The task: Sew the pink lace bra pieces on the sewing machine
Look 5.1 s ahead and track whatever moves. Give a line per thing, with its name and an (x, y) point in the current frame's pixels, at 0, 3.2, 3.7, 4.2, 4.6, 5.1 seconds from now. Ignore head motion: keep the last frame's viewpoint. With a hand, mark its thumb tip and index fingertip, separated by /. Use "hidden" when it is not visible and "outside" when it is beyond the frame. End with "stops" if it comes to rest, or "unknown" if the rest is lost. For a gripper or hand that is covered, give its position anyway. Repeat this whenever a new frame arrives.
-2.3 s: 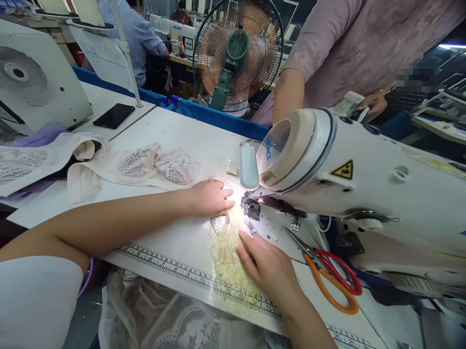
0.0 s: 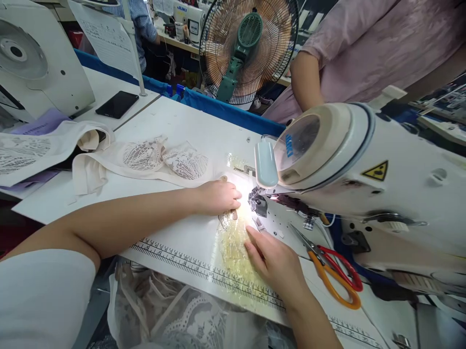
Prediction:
pink lace bra piece: (173, 161) (201, 258) (198, 217) (196, 226) (190, 203) (200, 190)
left hand: (231, 206)/(230, 209) (189, 229)/(168, 224) (185, 160)/(161, 161) (216, 198)/(212, 204) (237, 188)/(236, 190) (217, 211)/(226, 208)

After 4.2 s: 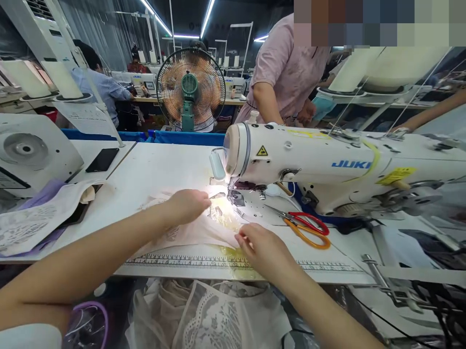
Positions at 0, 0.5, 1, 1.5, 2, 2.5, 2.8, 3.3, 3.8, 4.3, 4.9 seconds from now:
pink lace bra piece: (191, 231) (185, 216) (195, 205) (183, 204) (171, 202) (178, 208) (186, 219) (174, 205) stops
left hand: (200, 205)/(199, 211) (214, 193)/(215, 195) (206, 217)/(212, 212) (207, 214)/(210, 209) (208, 220)/(202, 218) (223, 212)/(223, 206) (225, 203)/(222, 203) (225, 219)/(225, 212) (226, 220)/(226, 211) stops
right hand: (237, 237)/(240, 247) (210, 228)/(207, 215) (223, 226)/(222, 223) (291, 199)/(302, 198) (222, 239)/(217, 232) (227, 241)/(221, 227) (229, 242)/(222, 224) (232, 240)/(226, 228) (235, 241)/(228, 230) (237, 237)/(230, 226) (237, 236)/(231, 225)

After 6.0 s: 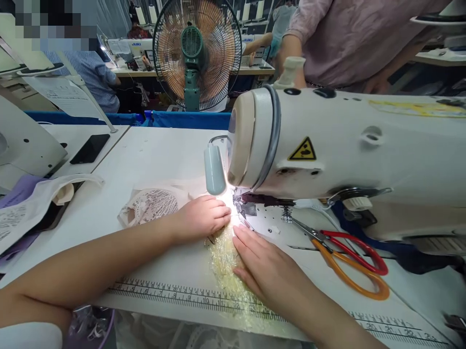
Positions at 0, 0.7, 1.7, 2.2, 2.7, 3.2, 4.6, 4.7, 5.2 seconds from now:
pink lace bra piece: (166, 202) (173, 186) (179, 167) stops
pink lace bra piece: (210, 346) (210, 346) (210, 346) outside (187, 248) (175, 223) (167, 201) stops
left hand: (228, 220)/(230, 220) (164, 224)/(165, 208) (126, 217)/(136, 213) outside/(159, 335) (14, 270)/(110, 209) (153, 213)/(168, 203) (226, 232)/(226, 231) (223, 239)/(230, 230) (218, 237)/(230, 234)
right hand: (238, 264)/(231, 240) (238, 260)/(232, 248) outside/(234, 348) unknown

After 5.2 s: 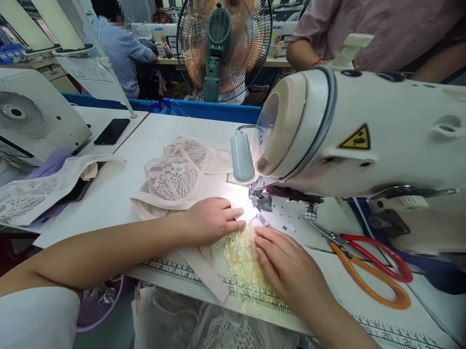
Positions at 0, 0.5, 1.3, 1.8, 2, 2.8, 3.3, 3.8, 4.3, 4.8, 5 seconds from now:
pink lace bra piece: (178, 188) (179, 188) (180, 185) (183, 179) (182, 178) (169, 226) (181, 218) (191, 226) (186, 228) (193, 230) (192, 228)
left hand: (232, 226)/(244, 224) (227, 217)/(241, 220) (224, 213)/(240, 217) (227, 203)/(238, 205) (228, 199)/(238, 200) (154, 194)/(156, 193) unknown
right hand: (261, 249)/(252, 242) (261, 249)/(253, 246) (261, 249)/(252, 247) (260, 248)/(252, 247) (230, 274)/(220, 265) (234, 250)/(235, 253) (236, 219)/(231, 222) (228, 237)/(218, 221) (235, 245)/(227, 235) (242, 262)/(234, 245) (245, 257)/(239, 241)

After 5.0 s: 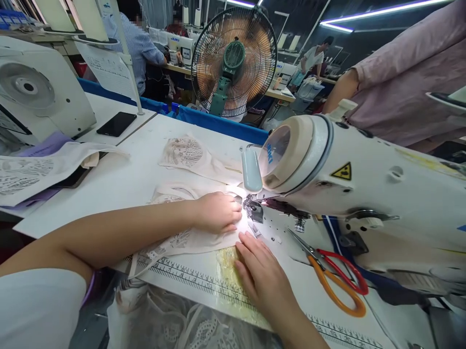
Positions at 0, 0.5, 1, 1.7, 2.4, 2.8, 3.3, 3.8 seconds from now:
pink lace bra piece: (186, 231) (185, 228) (185, 214) (186, 212) (182, 206) (182, 197) (189, 194) (192, 177)
left hand: (235, 229)/(234, 220) (237, 225)/(231, 219) (241, 225)/(233, 219) (240, 224)/(233, 217) (237, 230)/(238, 234) (236, 215)/(238, 221) (185, 225)/(183, 215) (174, 200)/(179, 192)
right hand: (239, 261)/(234, 246) (240, 259)/(237, 243) (244, 258)/(239, 243) (244, 259)/(241, 242) (241, 257)/(241, 236) (243, 257)/(239, 237) (241, 259)/(237, 240) (239, 263)/(236, 245)

